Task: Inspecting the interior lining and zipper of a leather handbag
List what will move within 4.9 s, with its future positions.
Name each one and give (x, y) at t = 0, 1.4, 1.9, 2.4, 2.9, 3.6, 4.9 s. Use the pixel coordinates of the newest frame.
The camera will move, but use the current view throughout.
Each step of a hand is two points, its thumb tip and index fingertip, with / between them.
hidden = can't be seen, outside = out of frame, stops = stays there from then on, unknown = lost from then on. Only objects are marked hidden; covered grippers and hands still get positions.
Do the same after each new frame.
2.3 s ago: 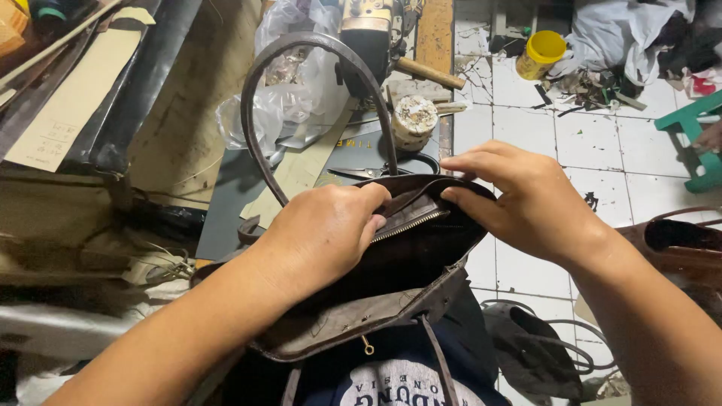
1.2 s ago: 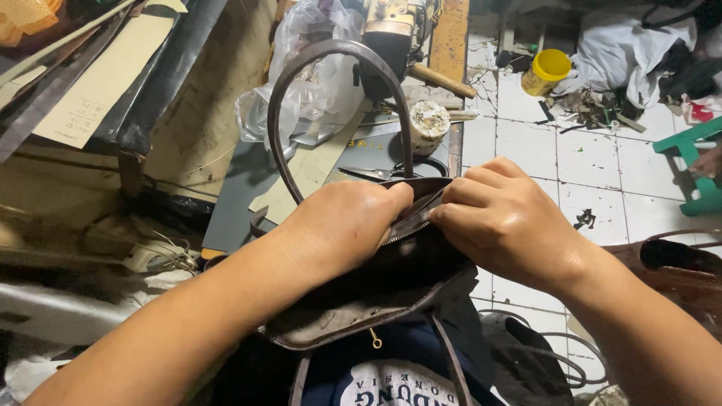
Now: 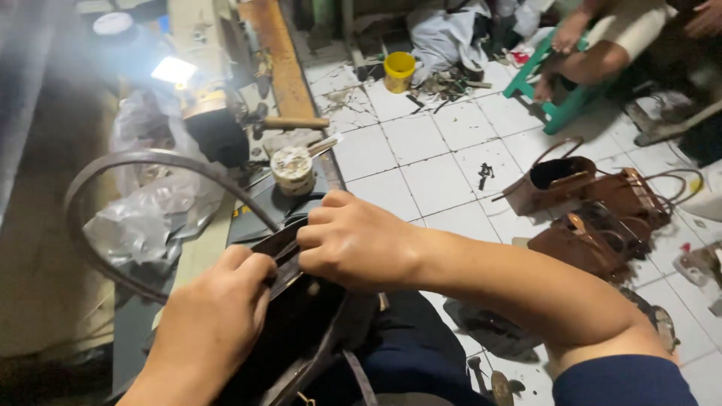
dark brown leather handbag: (291, 321) (308, 302) (310, 311) (313, 316) (313, 320) (310, 323) (283, 344)
left hand: (270, 288)/(268, 278) (257, 293)/(257, 271) (259, 301)/(259, 281) (263, 304)/(261, 285) (265, 309)/(262, 289) (265, 313)/(263, 292) (261, 296)/(253, 305)
right hand: (303, 273)/(323, 266) (326, 233)/(313, 224) (333, 241)/(321, 236) (336, 244)/(321, 236) (336, 248)/(322, 241) (335, 251)/(320, 243) (338, 246)/(325, 240)

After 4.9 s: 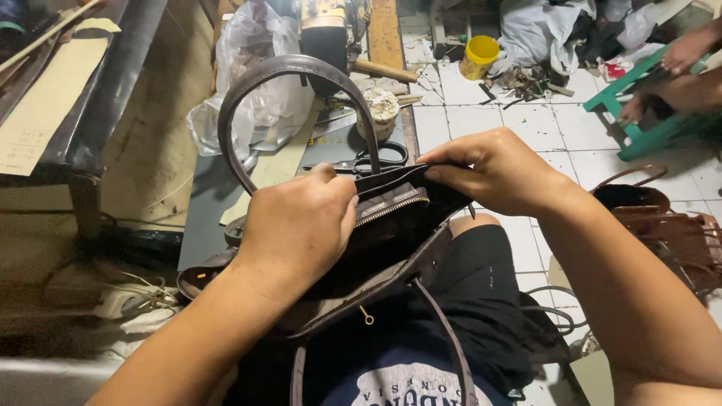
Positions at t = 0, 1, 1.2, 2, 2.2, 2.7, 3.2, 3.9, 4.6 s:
right hand: (430, 176)/(418, 167) (426, 179)/(415, 168) (420, 175)/(407, 163) (420, 172)/(411, 165) (419, 171)/(400, 157) (413, 178)/(406, 175) (408, 183)/(401, 179) (400, 182)/(398, 182) (388, 185)/(387, 184)

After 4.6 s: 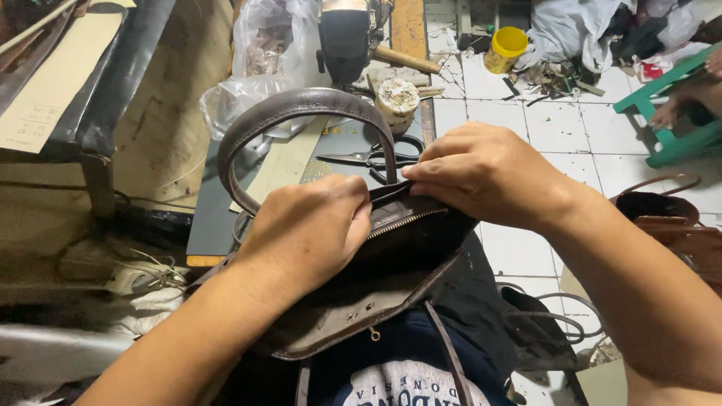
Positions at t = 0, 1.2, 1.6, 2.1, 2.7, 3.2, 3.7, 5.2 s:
dark brown leather handbag: (368, 262) (365, 267) (362, 266) (351, 262) (356, 255) (356, 252) (351, 261) (367, 261)
left hand: (361, 204)/(359, 208) (367, 209)/(354, 214) (367, 217)/(353, 204) (246, 257)/(251, 235) (263, 250)/(269, 233) (259, 242)/(267, 233) (250, 239)/(256, 226) (305, 209)/(308, 186)
right hand: (410, 183)/(408, 181) (401, 192)/(400, 187) (396, 183)/(402, 183) (404, 180)/(405, 174) (411, 181)/(408, 176) (412, 180)/(409, 176) (408, 190)/(406, 183) (436, 194)/(431, 187)

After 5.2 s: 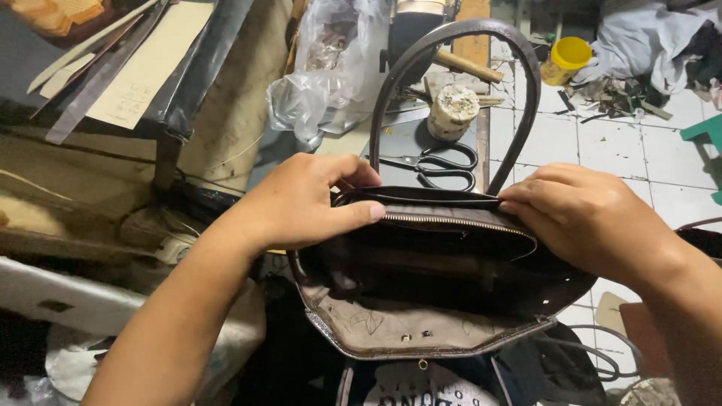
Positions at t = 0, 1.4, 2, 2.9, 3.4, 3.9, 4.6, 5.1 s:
left hand: (375, 212)/(375, 189) (366, 207)/(363, 207) (363, 202)/(358, 201) (356, 214)/(358, 201) (333, 217)/(348, 210) (350, 210)/(352, 206) (363, 203)/(360, 200) (362, 201)/(362, 198)
right hand: (507, 210)/(502, 203) (502, 209)/(506, 202) (503, 209)/(505, 202) (390, 215)/(400, 214) (394, 201)/(398, 205) (401, 201)/(401, 208) (403, 203)/(406, 209) (419, 200)/(418, 205)

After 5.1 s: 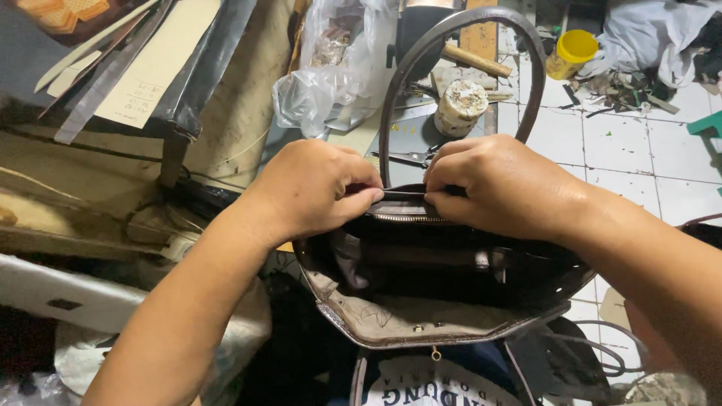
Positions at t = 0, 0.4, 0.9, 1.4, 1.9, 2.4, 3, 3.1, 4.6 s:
left hand: (375, 196)/(374, 193) (385, 197)/(392, 187) (385, 195)/(390, 193) (399, 192)/(397, 190) (395, 194)/(389, 193) (393, 193)/(386, 192) (391, 193)/(385, 193) (393, 194)/(386, 192) (401, 197)/(383, 199)
right hand: (433, 195)/(432, 200) (436, 198)/(439, 203) (436, 198)/(438, 203) (446, 196)/(438, 197) (532, 199)/(535, 190) (516, 196)/(516, 194) (505, 198)/(500, 189) (505, 198)/(501, 189) (500, 199)/(501, 196)

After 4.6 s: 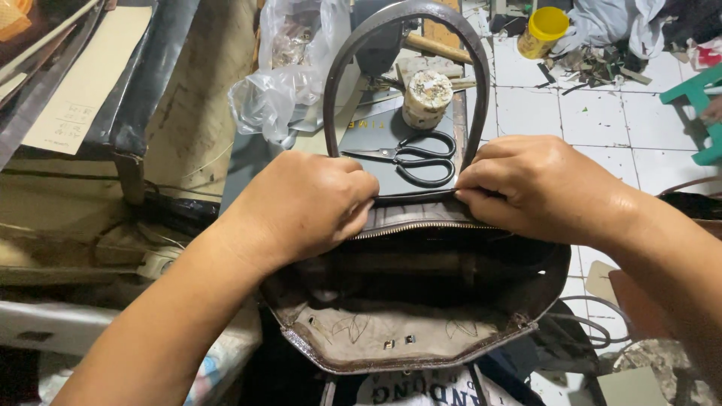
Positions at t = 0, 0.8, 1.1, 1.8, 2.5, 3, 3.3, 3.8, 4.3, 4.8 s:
dark brown leather handbag: (411, 280) (410, 275) (409, 276) (410, 274) (411, 273) (405, 271) (403, 268) (403, 269) (381, 271) (381, 266)
left hand: (360, 201)/(342, 206) (378, 197)/(358, 196) (378, 198)/(364, 193) (392, 199)/(377, 194) (403, 202)/(383, 188) (396, 187)/(378, 191) (399, 182)/(379, 186) (403, 187)/(386, 191) (378, 182)/(355, 186) (414, 177)/(401, 178)
right hand: (459, 196)/(460, 193) (450, 193)/(448, 173) (451, 190)/(450, 187) (443, 188)/(453, 191) (437, 196)/(449, 194) (426, 187)/(434, 184) (436, 183)/(436, 182) (455, 193)/(460, 188) (466, 179)/(456, 160) (462, 167)/(464, 168)

